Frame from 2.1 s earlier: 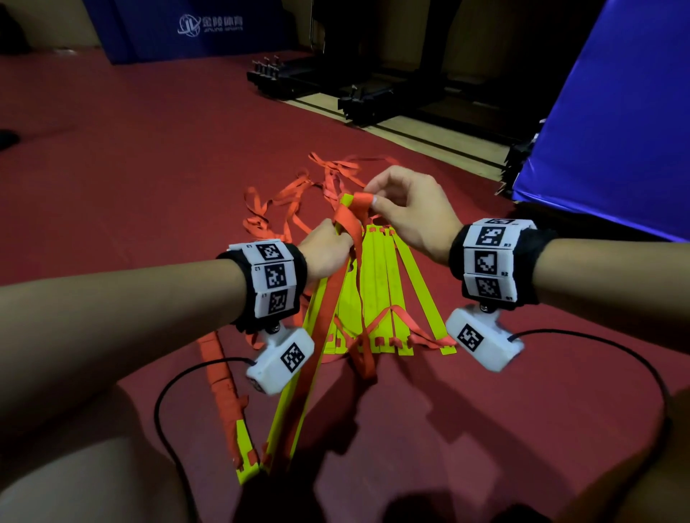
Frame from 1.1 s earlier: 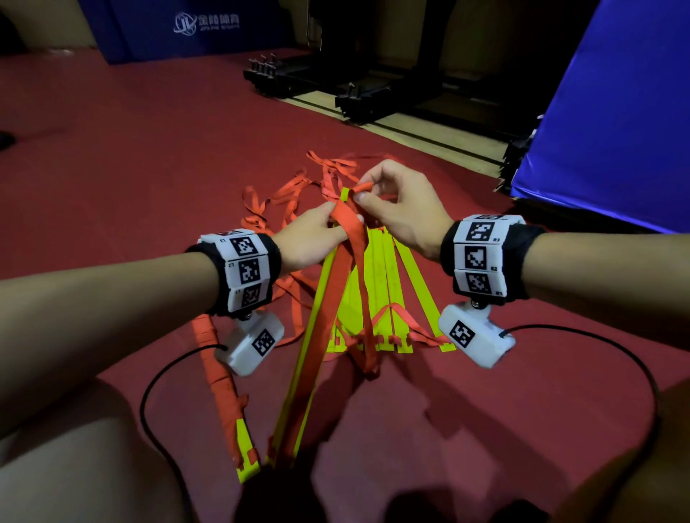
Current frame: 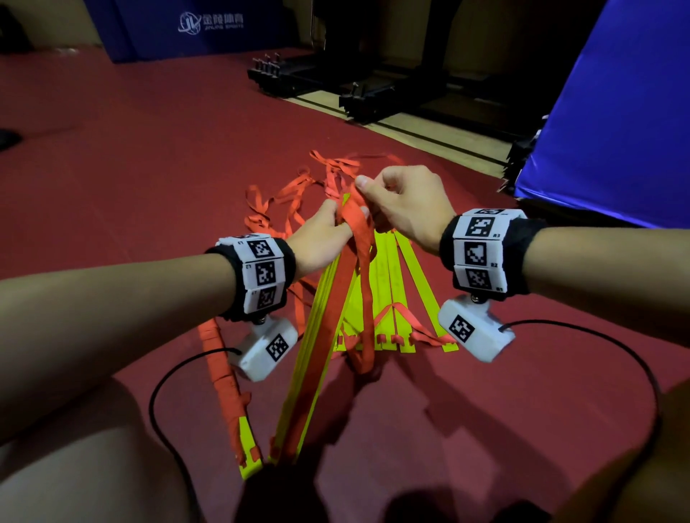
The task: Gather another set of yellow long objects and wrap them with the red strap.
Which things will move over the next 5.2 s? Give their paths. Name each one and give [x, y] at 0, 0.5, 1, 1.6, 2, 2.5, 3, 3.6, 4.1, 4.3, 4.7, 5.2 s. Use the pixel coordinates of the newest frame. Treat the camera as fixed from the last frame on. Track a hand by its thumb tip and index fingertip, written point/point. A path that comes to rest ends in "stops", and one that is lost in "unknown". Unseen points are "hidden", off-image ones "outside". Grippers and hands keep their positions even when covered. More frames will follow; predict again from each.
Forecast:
bundle of yellow slats: [320, 318] [318, 318] [320, 323] [325, 315] [330, 315] [332, 315] [332, 317] [328, 307] stops
red strap: [359, 224] [357, 225] [361, 230] [349, 223] [361, 212] [365, 216] [368, 220] [360, 219] [352, 212] [354, 213] [353, 216] [347, 208]
left hand: [370, 205]/[355, 215] [364, 211]/[367, 221] [361, 217]/[369, 233] [353, 193]/[349, 211] [360, 207]/[362, 225] [355, 204]/[358, 219] [364, 197]/[351, 210] [357, 184]/[351, 191] [336, 174]/[347, 180] [338, 174]/[343, 158] [340, 177]/[357, 173] [340, 171]/[337, 168]
right hand: [358, 175]/[370, 207] [345, 181]/[362, 210] [359, 198]/[373, 202] [342, 229]/[351, 217] [368, 192]/[374, 196] [364, 207]/[368, 212] [358, 220]/[362, 219] [358, 217]/[363, 215] [343, 211]/[355, 213] [341, 211]/[359, 218] [343, 213]/[358, 213] [349, 203]/[355, 213]

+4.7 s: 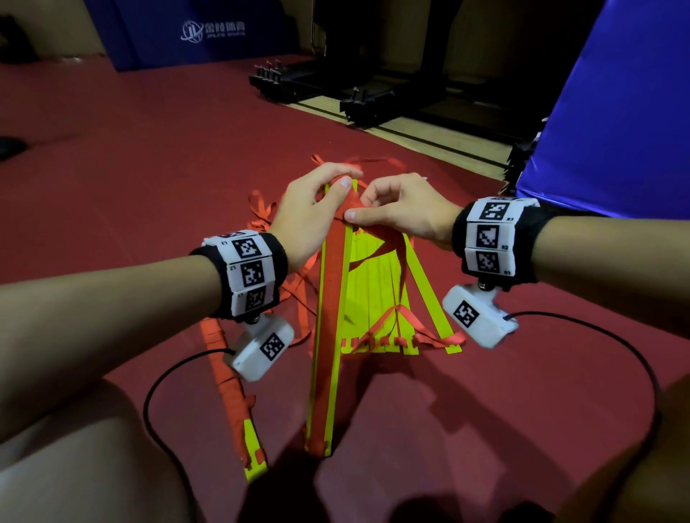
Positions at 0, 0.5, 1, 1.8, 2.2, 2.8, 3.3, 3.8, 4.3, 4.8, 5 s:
bundle of yellow slats: [330, 307] [326, 307] [328, 307] [326, 306] [327, 308] [328, 310] [345, 280] stops
red strap: [356, 219] [350, 212] [348, 213] [352, 217] [350, 218] [364, 239] [360, 210] [357, 205] [364, 217] [352, 206] [350, 206]
left hand: [343, 181]/[360, 177] [343, 175]/[340, 172] [339, 177]/[339, 178] [340, 169]/[334, 178] [340, 173]/[340, 182] [367, 182]/[358, 178] [348, 182]/[345, 155] [343, 185]/[356, 163] [340, 182]/[356, 163] [337, 180]/[353, 163] [336, 180]/[350, 160]
right hand: [346, 217]/[361, 216] [351, 206]/[358, 216] [342, 204]/[374, 235] [347, 219]/[352, 221] [349, 223]/[355, 223] [338, 234]/[362, 237] [339, 203]/[370, 215] [360, 223]/[373, 220] [378, 233]/[379, 235] [366, 208]/[369, 220] [361, 209]/[364, 224]

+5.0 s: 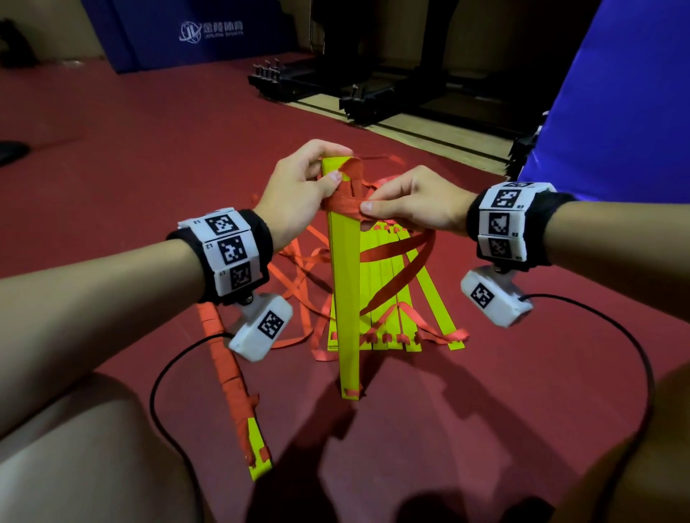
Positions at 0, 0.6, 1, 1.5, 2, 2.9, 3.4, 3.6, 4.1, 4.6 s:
bundle of yellow slats: [346, 276] [350, 276] [354, 278] [354, 280] [354, 281] [349, 276] [336, 275] stops
red strap: [349, 203] [354, 200] [363, 210] [360, 217] [368, 210] [359, 210] [345, 217] [337, 223] [345, 216] [345, 217]
left hand: [334, 177]/[348, 156] [338, 180]/[358, 160] [371, 192]/[366, 182] [358, 194]/[357, 187] [371, 218]/[362, 167] [360, 226]/[356, 138] [351, 205]/[345, 182] [337, 207]/[346, 181] [338, 197]/[344, 191] [335, 199]/[345, 184]
right hand: [361, 206]/[363, 220] [372, 205]/[363, 207] [360, 203]/[365, 209] [367, 222]/[371, 220] [365, 218]/[383, 233] [364, 228]/[375, 233] [350, 232]/[360, 232] [338, 236]/[357, 239] [348, 233]/[370, 237] [351, 230]/[359, 235]

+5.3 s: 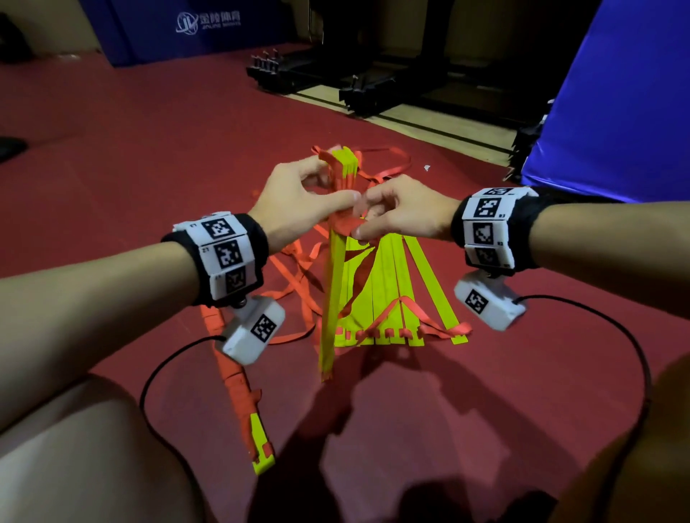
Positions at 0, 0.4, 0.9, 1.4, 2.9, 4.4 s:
bundle of yellow slats: [335, 264] [362, 270] [348, 277] [342, 278] [342, 271] [352, 275]
red strap: [346, 219] [352, 219] [351, 224] [344, 228] [350, 234] [360, 246]
left hand: [359, 196]/[349, 175] [344, 195]/[352, 187] [337, 191]/[355, 172] [369, 201]/[354, 191] [380, 197]/[357, 175] [383, 227]/[376, 196]
right hand: [354, 236]/[356, 227] [354, 229]/[372, 240] [356, 240]/[373, 249] [349, 241]/[365, 247] [359, 251]/[361, 233] [358, 267]/[364, 257]

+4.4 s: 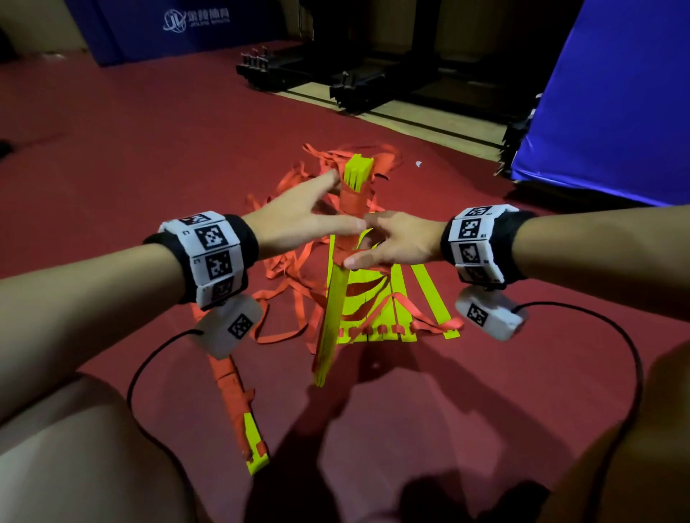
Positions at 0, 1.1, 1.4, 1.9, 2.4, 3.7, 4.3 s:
bundle of yellow slats: [340, 272] [340, 264] [352, 281] [340, 299] [324, 299] [327, 297] [321, 298]
red strap: [347, 243] [344, 248] [346, 238] [335, 267] [329, 271] [343, 254] [334, 255]
left hand: [368, 222]/[361, 192] [370, 221]/[331, 124] [338, 208]/[318, 122] [346, 224]/[335, 150] [327, 222]/[316, 164] [332, 223]/[320, 170] [331, 224]/[324, 131]
right hand: [345, 263]/[352, 254] [345, 270]/[361, 255] [337, 259]/[379, 259] [340, 290]/[354, 274] [340, 290]/[358, 296] [390, 241]/[384, 263] [354, 254]/[368, 273]

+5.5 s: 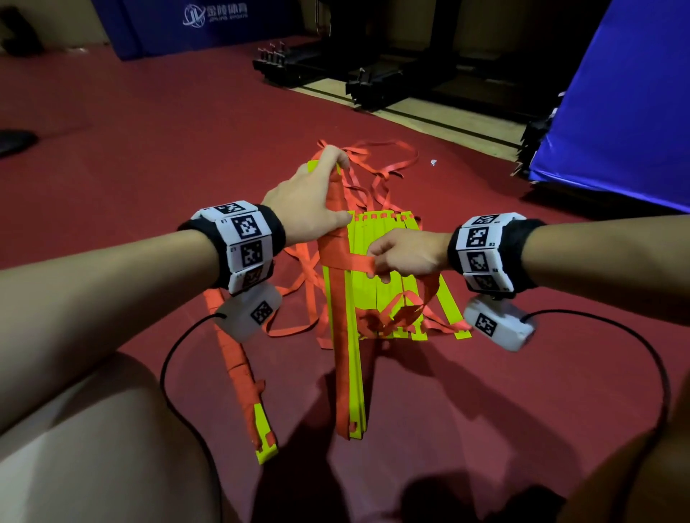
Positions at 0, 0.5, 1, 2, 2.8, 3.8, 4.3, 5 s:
bundle of yellow slats: [341, 293] [342, 294] [343, 294] [352, 295] [368, 290] [363, 283] stops
red strap: [351, 261] [343, 253] [344, 260] [359, 263] [371, 271] [365, 264] [372, 265] [373, 269]
left hand: [351, 217]/[344, 174] [354, 217]/[348, 173] [356, 221]/[353, 172] [358, 233]/[358, 144] [389, 227]/[377, 178] [380, 227]/[359, 130] [396, 240]/[352, 141] [387, 236]/[380, 132]
right hand: [377, 269]/[374, 280] [352, 252]/[372, 259] [357, 263]/[375, 278] [365, 280]/[378, 272] [368, 300]/[367, 285] [367, 287]/[388, 278] [366, 286]/[384, 282] [375, 294]/[382, 278]

